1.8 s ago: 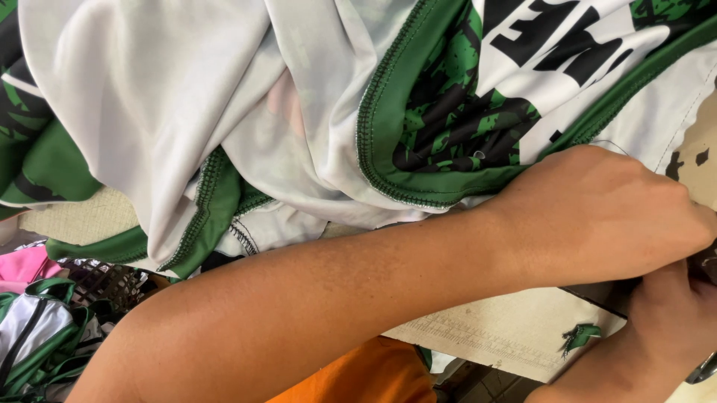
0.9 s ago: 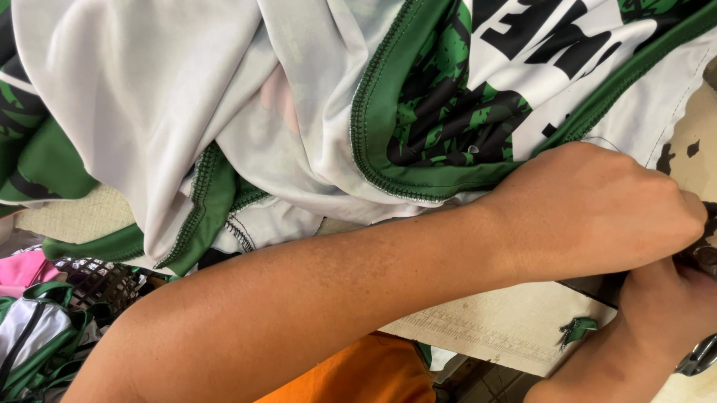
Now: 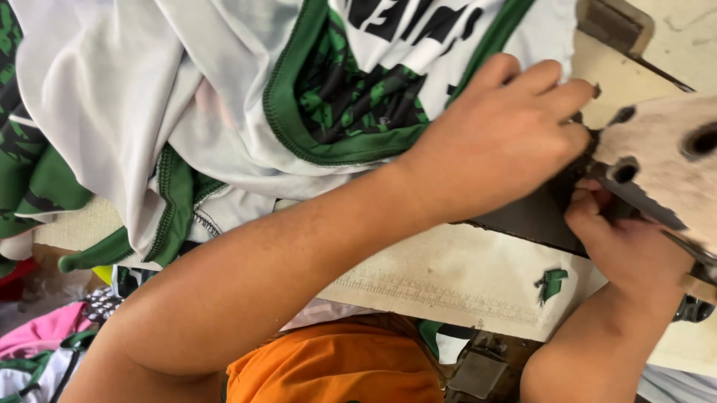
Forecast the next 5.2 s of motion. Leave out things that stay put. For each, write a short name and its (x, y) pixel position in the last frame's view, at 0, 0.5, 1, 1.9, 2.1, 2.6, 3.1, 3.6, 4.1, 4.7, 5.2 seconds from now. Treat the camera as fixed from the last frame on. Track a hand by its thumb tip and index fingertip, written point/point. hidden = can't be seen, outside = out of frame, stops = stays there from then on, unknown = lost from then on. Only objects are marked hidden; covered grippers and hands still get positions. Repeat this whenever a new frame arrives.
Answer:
green, black and white jersey: (247, 101) (247, 101) (247, 101) (247, 101) (281, 17) (267, 7) (271, 32) (274, 56) (284, 47) (286, 26) (289, 18)
left hand: (556, 142)/(555, 147) (594, 206)/(578, 171) (553, 181)/(541, 179) (602, 101)/(594, 102) (575, 125)/(585, 112) (550, 131)/(579, 108) (542, 172)/(567, 150) (509, 221)/(536, 192) (518, 188)/(560, 162) (544, 172)/(595, 125) (543, 173)/(589, 130)
right hand: (591, 195)/(601, 186) (538, 232)/(539, 232) (581, 210)/(589, 223) (515, 167)/(513, 163) (501, 178)/(501, 171) (508, 196)/(513, 177) (521, 189)/(532, 164) (590, 218)/(574, 213) (566, 246)/(552, 211) (570, 244)/(553, 217) (574, 243)/(557, 214)

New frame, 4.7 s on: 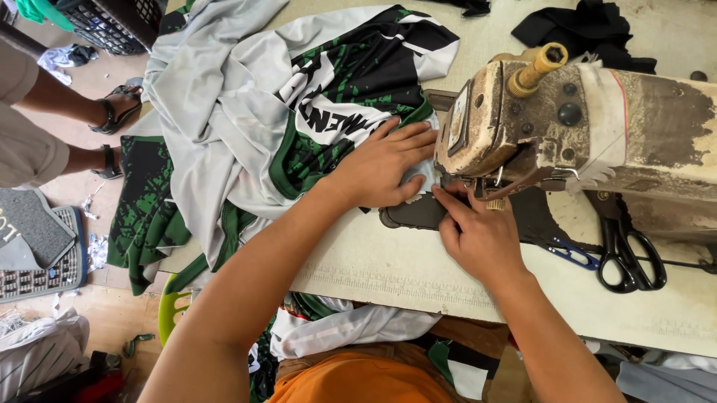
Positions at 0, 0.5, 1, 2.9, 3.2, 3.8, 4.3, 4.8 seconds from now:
green, black and white jersey: (274, 140) (277, 136) (275, 132) (270, 142) (258, 137) (263, 134) (259, 152) (258, 152)
blue thread snips: (571, 253) (571, 253) (571, 253) (571, 253) (571, 253) (570, 231) (445, 228) (397, 202)
left hand: (423, 177)/(441, 147) (422, 178)/(442, 150) (420, 176)/(441, 148) (396, 131)/(393, 95) (374, 137)/(369, 114) (366, 146)/(365, 148) (358, 175)/(365, 174) (355, 172)/(361, 171)

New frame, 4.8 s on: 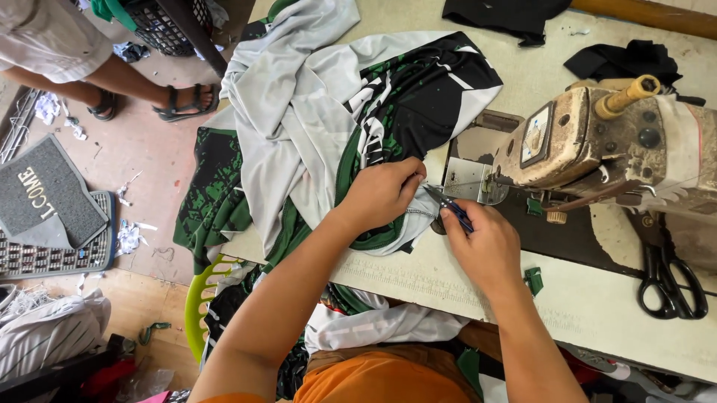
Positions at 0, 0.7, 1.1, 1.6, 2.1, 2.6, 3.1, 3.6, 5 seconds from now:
green, black and white jersey: (330, 151) (334, 151) (332, 151) (337, 160) (333, 161) (333, 161) (338, 154) (330, 154) (354, 177)
blue thread snips: (451, 209) (451, 208) (471, 212) (468, 240) (465, 239) (465, 238) (550, 262) (557, 266) (557, 266)
left hand: (417, 177)/(422, 177) (419, 176)/(422, 176) (417, 203)/(416, 198) (421, 222)/(418, 225) (420, 223)/(417, 225) (422, 223)/(418, 225) (434, 178)/(434, 180) (411, 117)/(411, 113) (473, 227)/(481, 188)
right hand: (443, 213)/(454, 205) (443, 209)/(454, 204) (463, 219)/(468, 214) (462, 243)/(468, 238) (460, 242)/(467, 239) (458, 240)/(467, 235) (535, 267)/(546, 249) (482, 258)/(475, 233) (474, 245)/(479, 219)

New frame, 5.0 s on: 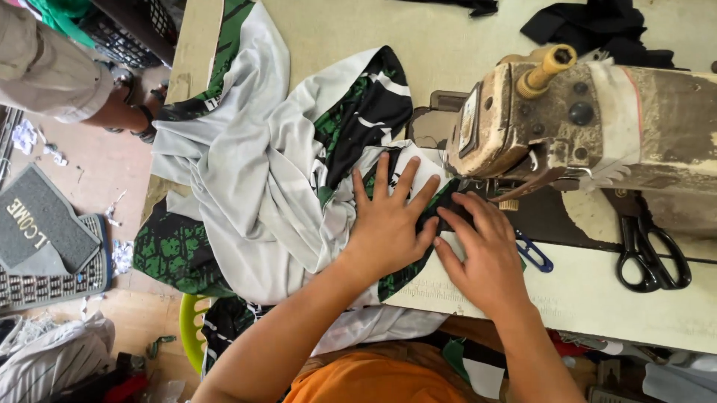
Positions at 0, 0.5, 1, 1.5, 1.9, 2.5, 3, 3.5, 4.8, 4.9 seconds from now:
green, black and white jersey: (303, 185) (293, 199) (296, 212) (311, 229) (311, 226) (327, 224) (317, 220) (314, 226) (316, 244) (313, 242)
left hand: (433, 222)/(437, 180) (402, 253)/(412, 217) (338, 260)/(353, 249) (303, 168)/(309, 159) (365, 241)/(380, 212) (422, 316)/(397, 324) (377, 264)/(372, 250) (395, 262)/(388, 257) (432, 315)/(433, 317) (431, 333)/(442, 321)
right hand: (435, 240)/(439, 212) (442, 337)/(429, 329) (362, 328)/(354, 311) (388, 355)/(387, 362) (451, 366)/(462, 386) (460, 386)/(446, 393) (435, 364)/(420, 354) (445, 369)/(482, 387) (477, 325)/(467, 279) (446, 337)/(431, 312)

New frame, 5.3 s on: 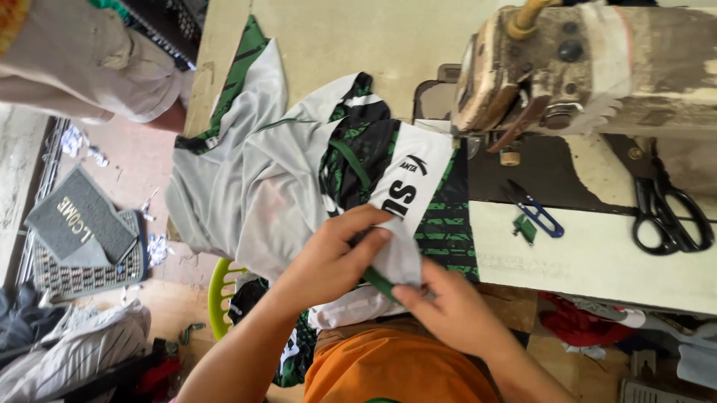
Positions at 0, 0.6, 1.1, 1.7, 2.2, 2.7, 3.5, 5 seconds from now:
green, black and white jersey: (325, 190) (324, 185) (329, 185) (355, 171) (325, 196) (314, 194) (318, 168) (311, 188)
left hand: (385, 231)/(395, 224) (439, 152)/(450, 152) (436, 157)/(441, 153) (421, 159)/(423, 152) (435, 158)/(434, 155) (431, 149)/(429, 144) (447, 135)/(440, 131) (441, 211)/(448, 188)
right hand: (401, 291)/(398, 278) (463, 245)/(450, 234) (452, 236)/(452, 234) (465, 247)/(456, 244) (460, 249)/(453, 243) (452, 243)/(445, 239) (450, 229)/(443, 223) unknown

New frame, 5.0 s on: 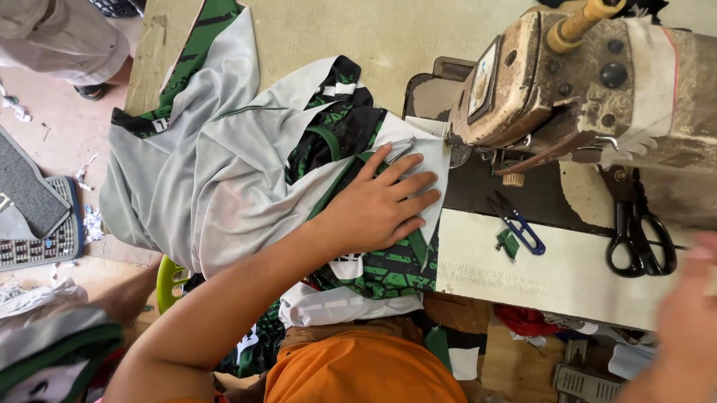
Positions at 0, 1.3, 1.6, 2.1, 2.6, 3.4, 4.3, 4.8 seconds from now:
green, black and white jersey: (280, 185) (283, 175) (281, 170) (282, 165) (283, 160) (283, 154) (288, 139) (288, 134)
left hand: (424, 222)/(434, 198) (400, 239)/(419, 222) (401, 225)/(418, 210) (414, 233)/(428, 199) (408, 232)/(427, 207) (409, 208)/(427, 190) (421, 190)/(434, 172) (422, 179)/(438, 160)

